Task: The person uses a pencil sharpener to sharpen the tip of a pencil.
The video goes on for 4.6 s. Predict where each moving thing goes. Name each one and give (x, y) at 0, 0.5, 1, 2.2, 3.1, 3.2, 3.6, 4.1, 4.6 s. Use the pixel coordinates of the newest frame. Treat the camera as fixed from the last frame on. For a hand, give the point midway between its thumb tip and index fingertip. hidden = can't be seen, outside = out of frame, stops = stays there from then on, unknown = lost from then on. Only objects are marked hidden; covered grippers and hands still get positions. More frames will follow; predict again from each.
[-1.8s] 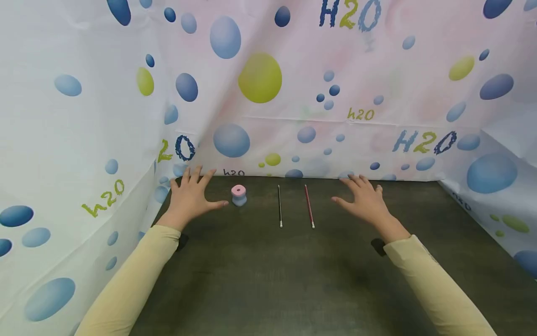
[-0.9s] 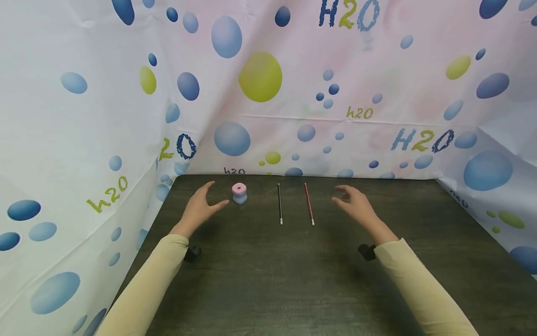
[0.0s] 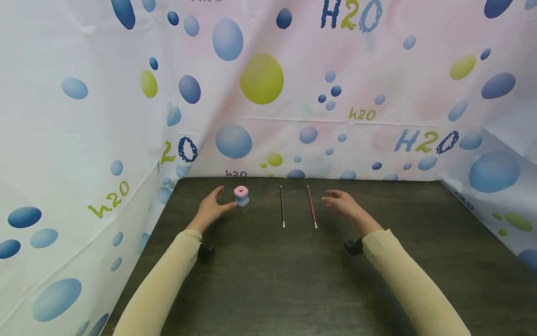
left hand: (228, 194) (233, 195) (237, 195) (238, 197) (239, 197) (239, 198) (240, 198) (238, 196) (238, 194)
right hand: (325, 196) (319, 198) (317, 198) (310, 204) (310, 205) (310, 204) (312, 202) (312, 198) (315, 195)

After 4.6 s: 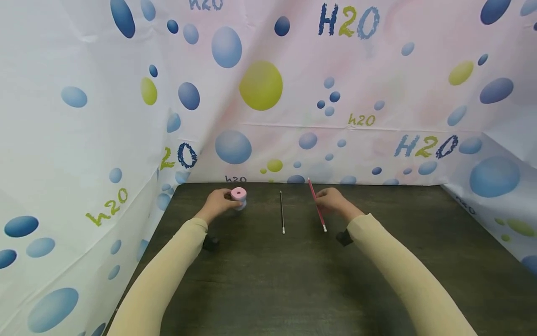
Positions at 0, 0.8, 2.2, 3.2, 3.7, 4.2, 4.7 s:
pink and blue pencil sharpener: (239, 198) (236, 193) (241, 194) (261, 207) (266, 210) (267, 213) (268, 218)
red pencil: (317, 205) (320, 200) (330, 198) (320, 204) (313, 212) (308, 216) (303, 218)
left hand: (237, 200) (234, 195) (239, 195) (259, 209) (263, 212) (267, 214) (269, 217)
right hand: (315, 200) (317, 196) (326, 195) (324, 208) (320, 214) (317, 218) (318, 219)

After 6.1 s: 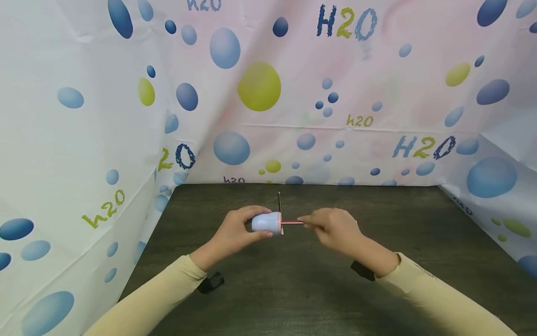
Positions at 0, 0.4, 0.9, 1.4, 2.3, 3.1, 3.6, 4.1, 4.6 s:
pink and blue pencil sharpener: (267, 222) (269, 224) (264, 217) (268, 223) (265, 220) (267, 213) (270, 218) (266, 209) (270, 215)
red pencil: (295, 223) (295, 226) (295, 217) (296, 225) (293, 222) (297, 211) (299, 221) (296, 206) (299, 212)
left hand: (270, 225) (271, 227) (266, 214) (269, 221) (269, 221) (268, 211) (270, 220) (265, 208) (270, 213)
right hand: (302, 223) (300, 228) (308, 211) (303, 230) (300, 228) (312, 206) (307, 227) (308, 203) (312, 209)

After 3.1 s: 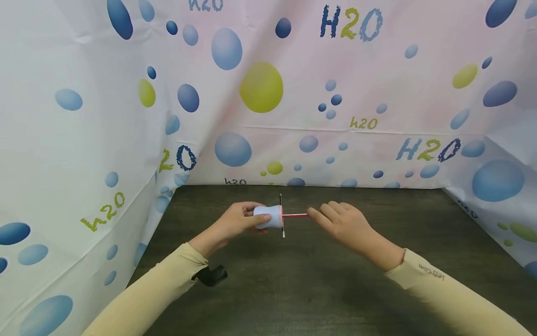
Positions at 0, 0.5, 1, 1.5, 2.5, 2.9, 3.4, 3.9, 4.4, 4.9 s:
right hand: (314, 211) (309, 231) (311, 208) (315, 214) (312, 209) (315, 212) (310, 228) (308, 212) (310, 213) (307, 218)

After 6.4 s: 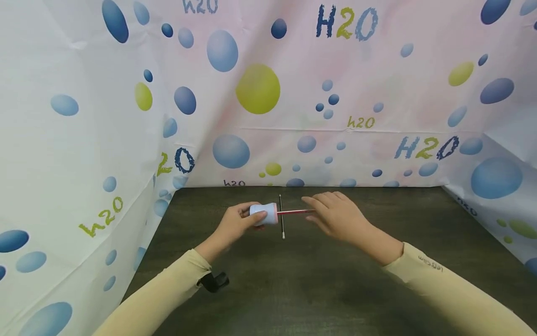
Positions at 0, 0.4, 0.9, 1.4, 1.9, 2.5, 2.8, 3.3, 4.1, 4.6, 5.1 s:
pink and blue pencil sharpener: (264, 214) (266, 218) (270, 223) (267, 217) (268, 223) (266, 218) (268, 222) (269, 226) (270, 223) (269, 215) (269, 216)
red pencil: (294, 212) (295, 218) (301, 226) (297, 216) (299, 223) (296, 215) (298, 219) (300, 229) (301, 226) (300, 213) (301, 215)
left hand: (265, 212) (267, 216) (271, 223) (268, 215) (270, 225) (268, 216) (271, 222) (270, 227) (272, 226) (270, 215) (270, 217)
right hand: (302, 210) (312, 213) (311, 232) (311, 211) (310, 232) (312, 214) (314, 218) (312, 235) (315, 233) (313, 212) (313, 215)

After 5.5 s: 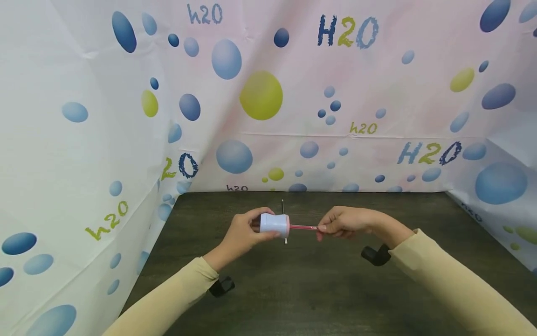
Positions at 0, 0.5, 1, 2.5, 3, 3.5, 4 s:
red pencil: (305, 227) (304, 221) (307, 232) (304, 227) (301, 221) (304, 231) (297, 217)
left hand: (276, 226) (272, 217) (277, 232) (273, 225) (274, 219) (275, 229) (269, 217)
right hand: (319, 237) (319, 222) (320, 240) (310, 229) (316, 220) (314, 238) (310, 215)

